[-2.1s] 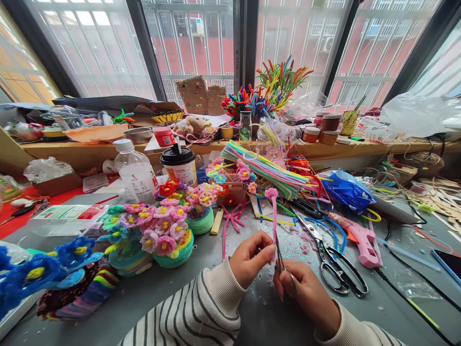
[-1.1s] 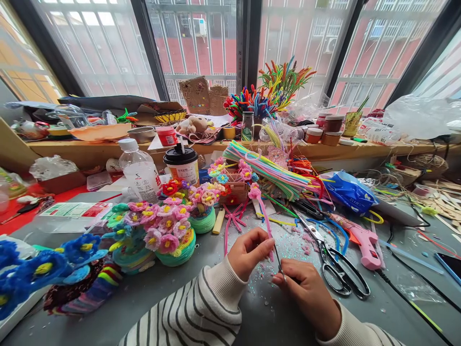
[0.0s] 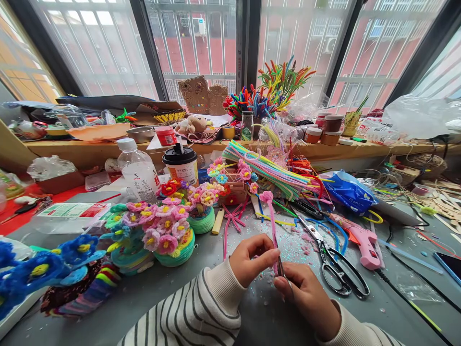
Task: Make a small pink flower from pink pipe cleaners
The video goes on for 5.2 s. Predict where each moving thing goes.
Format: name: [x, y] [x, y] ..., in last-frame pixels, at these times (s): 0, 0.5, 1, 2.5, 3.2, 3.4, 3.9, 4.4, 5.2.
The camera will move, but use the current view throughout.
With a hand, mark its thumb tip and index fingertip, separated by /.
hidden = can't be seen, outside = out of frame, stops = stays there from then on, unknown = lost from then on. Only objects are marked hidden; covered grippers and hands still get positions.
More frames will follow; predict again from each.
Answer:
right hand: [275, 280]/[285, 300] [269, 277]/[290, 292] [272, 276]/[286, 292] [284, 276]/[274, 305] [288, 271]/[277, 301] [281, 272]/[280, 302] [272, 277]/[281, 301] [273, 275]/[279, 294] [280, 279]/[279, 306]

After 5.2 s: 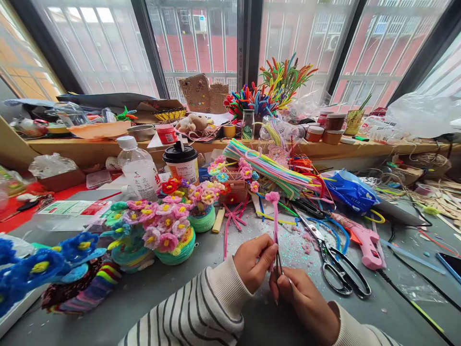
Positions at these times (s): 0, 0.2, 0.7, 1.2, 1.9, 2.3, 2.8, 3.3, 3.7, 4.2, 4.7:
right hand: [280, 278]/[279, 305] [280, 277]/[277, 305] [280, 277]/[268, 306] [279, 283]/[271, 310] [277, 283]/[282, 308] [285, 288]/[277, 312] [280, 282]/[284, 308] [282, 279]/[285, 308] [285, 276]/[286, 309] [273, 283]/[283, 305] [275, 284]/[278, 303]

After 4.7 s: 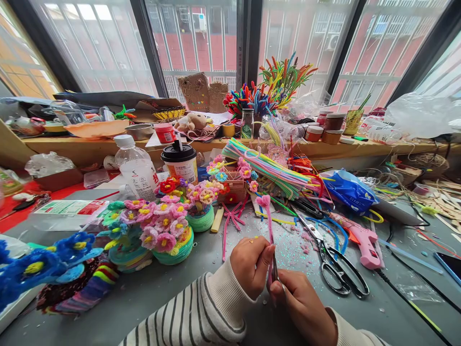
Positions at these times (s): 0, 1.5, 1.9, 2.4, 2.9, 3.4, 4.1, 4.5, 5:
small metal scissors: [275, 270] [277, 269] [277, 269] [279, 268] [278, 265] [279, 261] [277, 266] [277, 266] [281, 268]
left hand: [269, 249]/[269, 262] [271, 249]/[269, 267] [272, 252]/[271, 268] [273, 253]/[271, 269] [272, 249]/[270, 262] [270, 249]/[270, 264] [273, 252]/[269, 268] [270, 250]/[268, 265] [274, 256]/[270, 273]
right hand: [273, 284]/[276, 303] [277, 283]/[279, 310] [277, 282]/[281, 307] [279, 280]/[284, 307] [271, 275]/[287, 298] [282, 280]/[277, 298] [275, 283]/[282, 302] [276, 278]/[281, 302] [283, 281]/[275, 303]

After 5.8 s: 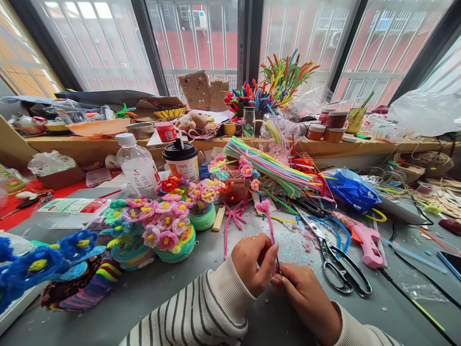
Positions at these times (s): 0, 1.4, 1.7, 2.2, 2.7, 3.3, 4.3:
small metal scissors: [279, 267] [280, 264] [281, 262] [283, 260] [291, 248] [283, 258] [281, 255]
left hand: [274, 249]/[271, 261] [276, 251]/[274, 265] [277, 251]/[274, 266] [278, 253]/[274, 268] [279, 255]/[276, 269] [278, 254]/[276, 268] [274, 254]/[272, 266]
right hand: [272, 276]/[277, 293] [279, 276]/[280, 298] [280, 273]/[282, 296] [281, 272]/[286, 298] [290, 261]/[291, 286] [278, 270]/[284, 294] [284, 277]/[272, 294]

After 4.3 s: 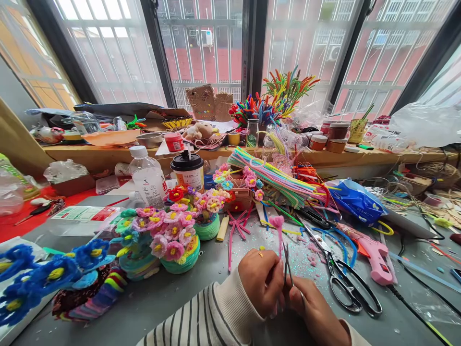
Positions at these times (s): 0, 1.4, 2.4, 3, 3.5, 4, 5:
small metal scissors: [287, 268] [290, 276] [287, 277] [286, 276] [282, 278] [281, 275] [281, 274]
left hand: [280, 267]/[278, 279] [284, 275]/[280, 288] [280, 268]/[277, 281] [280, 267]/[278, 283] [280, 261]/[275, 274] [276, 258]/[276, 273] [275, 258]/[275, 274]
right hand: [290, 291]/[278, 310] [288, 292]/[282, 313] [287, 296]/[284, 316] [283, 289]/[287, 317] [278, 291]/[284, 317] [279, 292]/[282, 318] [279, 287]/[286, 311]

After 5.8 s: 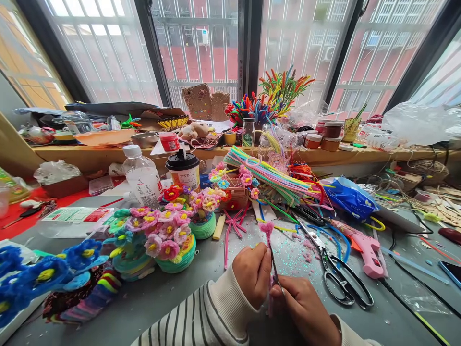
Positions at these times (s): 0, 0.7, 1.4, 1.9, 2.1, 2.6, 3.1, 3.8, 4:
pink pipe cleaner flower with stem: [270, 258] [271, 256] [261, 254] [247, 258] [250, 262] [254, 257] [251, 256] [242, 250] [244, 251]
small metal scissors: [275, 273] [274, 271] [287, 261] [296, 250] [297, 248] [307, 251] [297, 250] [280, 304] [292, 285]
left hand: [268, 255]/[269, 269] [269, 256]/[271, 269] [260, 245]/[259, 261] [253, 240]/[250, 254] [259, 247]/[256, 259] [260, 241]/[262, 252] [256, 243]/[257, 253] [246, 234]/[248, 245] [246, 235]/[248, 246]
right hand: [272, 285]/[282, 309] [273, 287]/[277, 312] [283, 267]/[294, 300] [291, 255]/[294, 289] [289, 255]/[290, 285] [290, 263]/[293, 274] [290, 263]/[298, 279] [292, 325]/[303, 334] [299, 291]/[314, 315]

